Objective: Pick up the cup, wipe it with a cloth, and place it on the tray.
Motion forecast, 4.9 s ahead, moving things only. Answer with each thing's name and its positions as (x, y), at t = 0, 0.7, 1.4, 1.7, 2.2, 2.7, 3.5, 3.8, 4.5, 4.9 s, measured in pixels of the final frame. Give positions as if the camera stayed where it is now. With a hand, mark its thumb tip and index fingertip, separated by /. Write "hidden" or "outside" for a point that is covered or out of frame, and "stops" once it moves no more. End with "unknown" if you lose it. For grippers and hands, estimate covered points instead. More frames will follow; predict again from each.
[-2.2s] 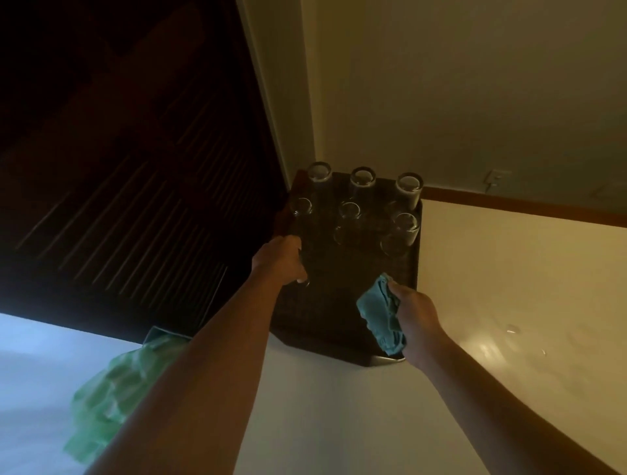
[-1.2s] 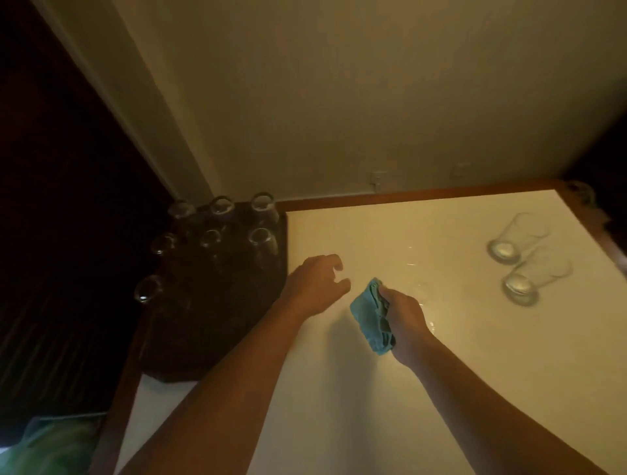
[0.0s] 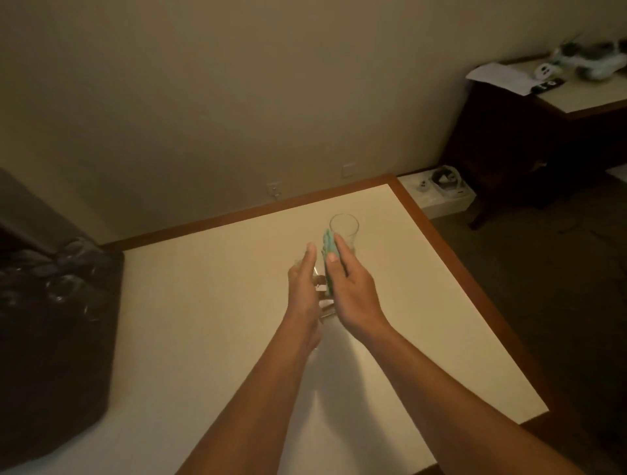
teal cloth: (329, 257) (133, 338) (47, 397) (47, 420) (152, 339) (185, 314) (195, 312) (211, 296) (214, 330) (97, 392)
clear drinking glass: (320, 289) (104, 389) outside outside (117, 391) (151, 355) (162, 334) (181, 336) (138, 352) outside
left hand: (318, 242)/(327, 260) (67, 335)/(124, 323) outside/(44, 371) outside/(42, 349) (92, 339)/(131, 321) (153, 301)/(150, 299) (165, 287)/(141, 296) (171, 283)/(166, 290) (169, 320)/(132, 301) (8, 370)/outside
right hand: (329, 253)/(331, 232) (120, 334)/(143, 287) (20, 433)/(70, 359) (20, 450)/(77, 367) (143, 352)/(164, 300) (181, 322)/(193, 279) (194, 320)/(198, 284) (212, 291)/(214, 263) (210, 310)/(186, 323) (104, 355)/(81, 386)

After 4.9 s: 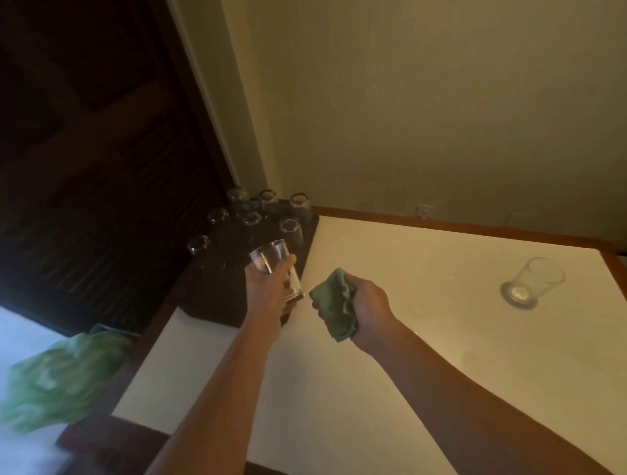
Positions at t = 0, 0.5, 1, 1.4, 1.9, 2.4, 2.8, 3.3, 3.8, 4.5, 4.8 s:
teal cloth: (334, 304) (278, 288) (288, 290) (308, 290) (454, 331) (581, 362) (614, 324) (467, 279) (383, 304) (360, 333) (357, 334)
clear drinking glass: (277, 271) (233, 247) (239, 255) (238, 260) (236, 267) stops
clear drinking glass: (532, 282) (532, 282) (532, 282) (532, 282) (532, 282) (532, 282) (527, 297) (424, 291) (359, 310) (346, 319) (338, 306)
left hand: (294, 261)/(273, 259) (237, 258)/(233, 236) (239, 268)/(251, 246) (260, 268)/(260, 235) (436, 293)/(426, 286) (567, 300)/(518, 266) (575, 273)/(547, 280) (445, 250)/(444, 272) (357, 286)/(358, 289) (332, 303)/(338, 304) (339, 298)/(327, 295)
right hand: (346, 281)/(327, 294) (288, 265)/(279, 277) (298, 269)/(288, 279) (318, 270)/(308, 279) (468, 311)/(453, 318) (602, 346)/(577, 346) outside/(616, 302) (472, 289)/(473, 262) (398, 295)/(393, 274) (375, 326)/(357, 310) (359, 342)/(353, 314)

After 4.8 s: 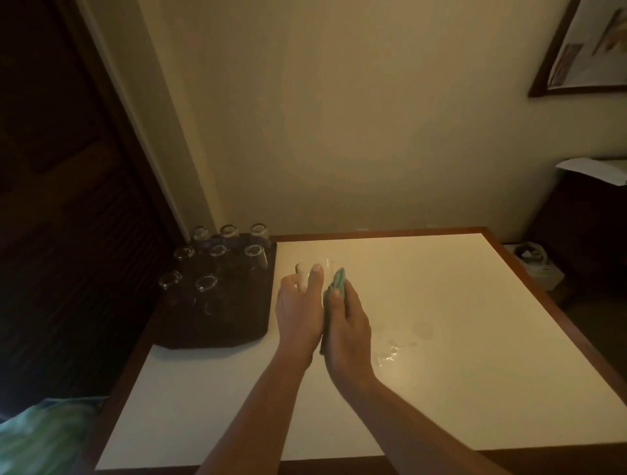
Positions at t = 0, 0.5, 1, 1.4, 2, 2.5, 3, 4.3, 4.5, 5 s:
teal cloth: (334, 287) (351, 279) (359, 259) (355, 259) (360, 265) (361, 266) (373, 261) (301, 302) (300, 308) (306, 316)
clear drinking glass: (313, 289) (336, 289) (331, 279) (330, 272) (343, 282) (342, 280) (345, 257) (248, 276) (247, 281) (251, 286)
left hand: (318, 263)/(306, 272) (332, 258)/(321, 260) (345, 252)/(314, 252) (341, 244)/(310, 249) (334, 256)/(337, 262) (348, 252)/(331, 257) (362, 237)/(333, 243) (251, 286)/(241, 268) (249, 289)/(251, 271) (260, 295)/(261, 272)
right hand: (337, 289)/(328, 277) (364, 264)/(349, 261) (357, 264)/(354, 251) (356, 264)/(352, 250) (366, 258)/(363, 246) (367, 260)/(362, 249) (378, 263)/(370, 247) (303, 281)/(299, 293) (304, 289)/(298, 297) (310, 298)/(303, 305)

